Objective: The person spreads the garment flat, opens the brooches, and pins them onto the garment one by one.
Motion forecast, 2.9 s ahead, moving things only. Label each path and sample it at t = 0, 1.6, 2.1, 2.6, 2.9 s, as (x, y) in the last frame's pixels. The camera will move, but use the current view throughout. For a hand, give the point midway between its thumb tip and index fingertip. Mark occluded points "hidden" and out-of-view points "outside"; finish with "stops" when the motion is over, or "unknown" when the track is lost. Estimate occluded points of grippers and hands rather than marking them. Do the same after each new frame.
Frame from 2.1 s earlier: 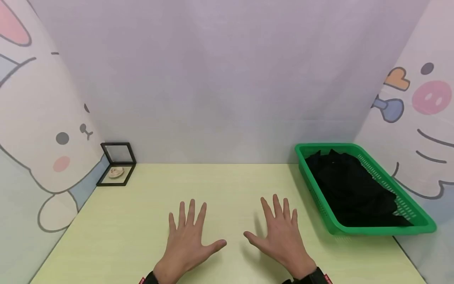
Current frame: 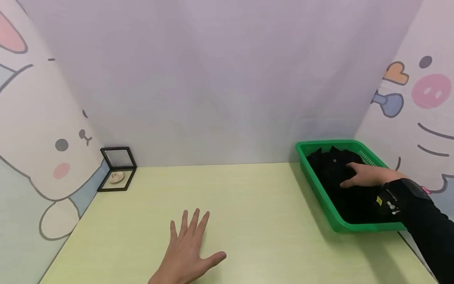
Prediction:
black button-up shirt: (345, 189) (347, 170) (349, 172) (352, 174) (354, 176)
right hand: (346, 175) (333, 192) unknown

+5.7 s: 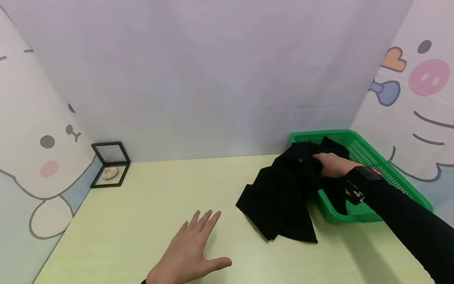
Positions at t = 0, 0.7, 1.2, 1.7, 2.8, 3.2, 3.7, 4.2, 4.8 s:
black button-up shirt: (291, 189) (296, 183) (275, 181) (259, 198) (257, 210) (257, 210) (246, 215) (239, 214) (226, 214)
left hand: (228, 233) (230, 232) (230, 229) (221, 215) (228, 231) (227, 230) (227, 231) (210, 228) (188, 201)
right hand: (319, 165) (327, 123) (278, 129) (233, 202) (302, 162) (287, 158) (261, 176) (254, 193) (265, 189)

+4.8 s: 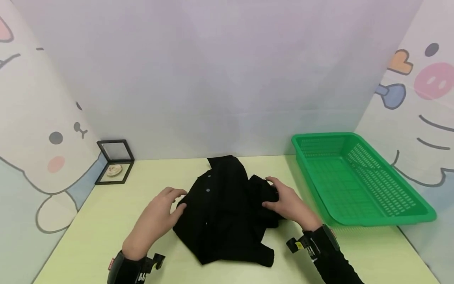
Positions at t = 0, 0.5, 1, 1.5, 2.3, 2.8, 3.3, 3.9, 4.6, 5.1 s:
left hand: (190, 200) (209, 205) (203, 213) (189, 208) (193, 204) (191, 213) (195, 214) (208, 221) (201, 198) (240, 237)
right hand: (266, 190) (246, 205) (252, 206) (274, 190) (267, 211) (281, 180) (248, 208) (251, 210) (278, 196) (269, 203)

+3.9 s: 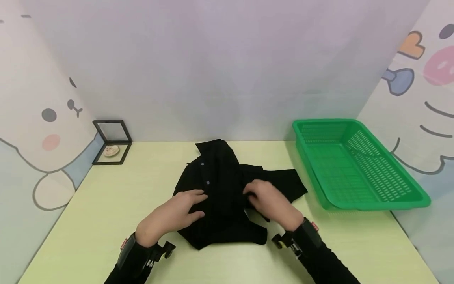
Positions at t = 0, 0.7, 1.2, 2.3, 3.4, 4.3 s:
black button-up shirt: (226, 196) (227, 194) (228, 194) (230, 196) (233, 193) (236, 196)
left hand: (207, 204) (201, 182) (238, 220) (216, 201) (200, 188) (209, 217)
right hand: (250, 194) (277, 182) (268, 188) (233, 227) (259, 168) (256, 176)

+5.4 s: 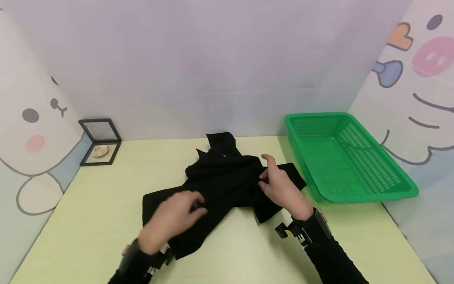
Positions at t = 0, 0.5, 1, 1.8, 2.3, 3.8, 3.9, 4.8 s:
black button-up shirt: (221, 185) (219, 185) (209, 186) (213, 190) (213, 199) (211, 211) (212, 211) (218, 217)
left hand: (203, 204) (187, 207) unknown
right hand: (263, 168) (270, 177) (280, 179) (248, 212) (226, 235) (284, 189) (285, 190) (281, 213)

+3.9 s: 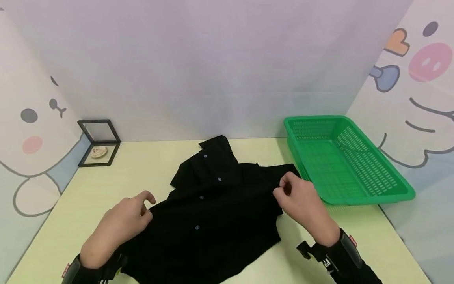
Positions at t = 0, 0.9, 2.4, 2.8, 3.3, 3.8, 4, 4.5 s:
black button-up shirt: (211, 213) (217, 219) (234, 214) (233, 219) (226, 216) stops
left hand: (156, 210) (172, 210) (229, 175) (243, 207) (203, 174) (206, 185) (206, 181) (193, 154)
right hand: (283, 192) (279, 215) (258, 210) (257, 196) (252, 203) (252, 203) (255, 202) (259, 201)

